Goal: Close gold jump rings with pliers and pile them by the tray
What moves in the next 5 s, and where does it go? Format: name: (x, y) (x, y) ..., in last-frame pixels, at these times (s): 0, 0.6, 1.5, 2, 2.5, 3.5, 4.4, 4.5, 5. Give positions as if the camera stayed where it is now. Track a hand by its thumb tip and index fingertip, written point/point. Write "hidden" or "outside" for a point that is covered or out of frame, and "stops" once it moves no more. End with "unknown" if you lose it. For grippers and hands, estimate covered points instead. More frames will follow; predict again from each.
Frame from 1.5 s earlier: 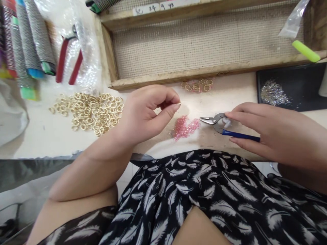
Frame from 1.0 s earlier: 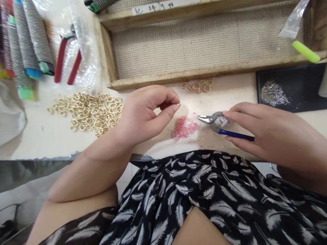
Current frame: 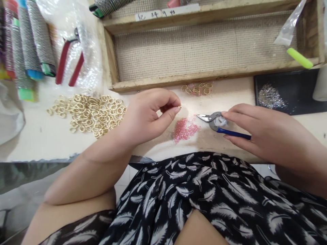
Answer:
blue-handled pliers: (220, 123) (218, 123) (213, 119) (212, 121) (212, 121) (215, 121) (220, 115) (220, 115) (215, 118)
left hand: (177, 109)/(177, 115) (178, 110)/(179, 116) (181, 108)/(187, 112) (180, 110)/(182, 114) (181, 113)/(184, 110) (181, 110)/(183, 106) (182, 112)/(182, 106) (180, 111)/(181, 107) (176, 105)/(178, 105)
right hand: (224, 132)/(219, 119) (224, 133)/(220, 123) (213, 134)/(207, 119) (213, 137)/(207, 119) (213, 141)/(205, 120) (215, 141)/(206, 121) (222, 136)/(214, 113) (221, 135)/(214, 113) (217, 138)/(208, 116)

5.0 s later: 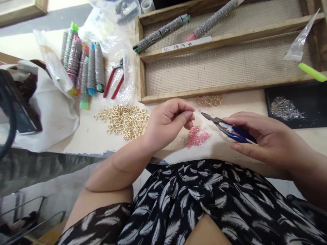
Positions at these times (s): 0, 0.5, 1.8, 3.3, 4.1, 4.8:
blue-handled pliers: (226, 127) (222, 127) (220, 129) (222, 126) (222, 127) (218, 128)
left hand: (190, 115)/(192, 114) (193, 113)/(191, 102) (194, 119)/(195, 107) (200, 120)/(193, 117) (200, 121)/(193, 120) (197, 118)/(192, 120)
right hand: (227, 145)/(219, 124) (222, 143)/(213, 125) (222, 143)/(214, 126) (222, 144)/(214, 122) (222, 141)/(215, 122) (219, 145)/(210, 122)

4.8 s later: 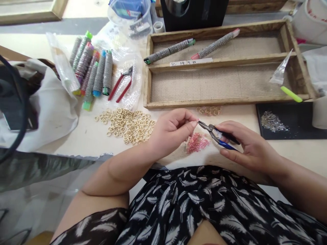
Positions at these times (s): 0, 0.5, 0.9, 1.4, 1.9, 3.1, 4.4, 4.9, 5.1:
blue-handled pliers: (218, 135) (218, 135) (221, 141) (220, 138) (221, 137) (223, 140) (221, 142) (220, 146) (220, 146)
gold jump ring: (198, 122) (195, 119) (199, 118) (204, 117) (205, 116) (206, 119) (201, 126) stops
left hand: (199, 125)/(195, 126) (192, 123)/(191, 125) (183, 117)/(186, 121) (200, 120)/(199, 123) (199, 121)/(200, 121) (203, 125)/(203, 122) (196, 130)/(196, 134) (198, 131)/(197, 136) (199, 132)/(198, 135)
right hand: (218, 151)/(210, 129) (220, 149)/(209, 135) (225, 146)/(215, 150) (225, 149)/(206, 138) (223, 151)/(208, 138) (223, 153)/(213, 138) (225, 153)/(214, 150) (223, 162)/(212, 145) (222, 163)/(212, 144)

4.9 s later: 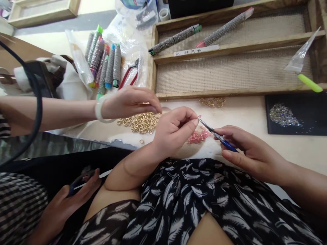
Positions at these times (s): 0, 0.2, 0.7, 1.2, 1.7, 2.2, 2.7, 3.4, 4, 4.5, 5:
blue-handled pliers: (219, 137) (218, 137) (214, 139) (210, 145) (204, 152) (195, 160) (197, 161) (206, 156) (208, 152) stops
gold jump ring: (199, 118) (198, 119) (194, 121) (186, 130) (179, 137) (168, 149) (170, 150) (177, 142) (180, 141) stops
left hand: (197, 121)/(195, 126) (198, 123)/(196, 125) (191, 125)/(193, 129) (183, 133)/(185, 139) (176, 140)/(178, 145) (165, 151)/(167, 157) (168, 152)/(168, 159) (176, 144)/(175, 150) (178, 144)/(178, 149) stops
right hand: (219, 152)/(211, 136) (218, 153)/(210, 134) (214, 154)/(205, 138) (209, 161)/(200, 141) (203, 166)/(194, 150) (195, 175)/(186, 157) (193, 175)/(188, 157) (205, 171)/(200, 150) (204, 166)/(204, 146) stops

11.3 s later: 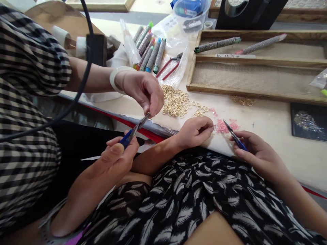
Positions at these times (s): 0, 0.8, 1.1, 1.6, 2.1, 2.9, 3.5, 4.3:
blue-handled pliers: (236, 137) (257, 133) (262, 132) (261, 132) stops
gold jump ring: (215, 126) (230, 110) hidden hidden hidden hidden hidden hidden
left hand: (211, 129)/(211, 133) (223, 112)/(225, 115) (235, 105)/(239, 110) (234, 99)/(240, 100) (236, 97)/(243, 95) (237, 97)/(237, 101) stops
right hand: (233, 149)/(230, 135) (258, 140)/(253, 130) (262, 138)/(257, 127) (259, 138)/(254, 128) stops

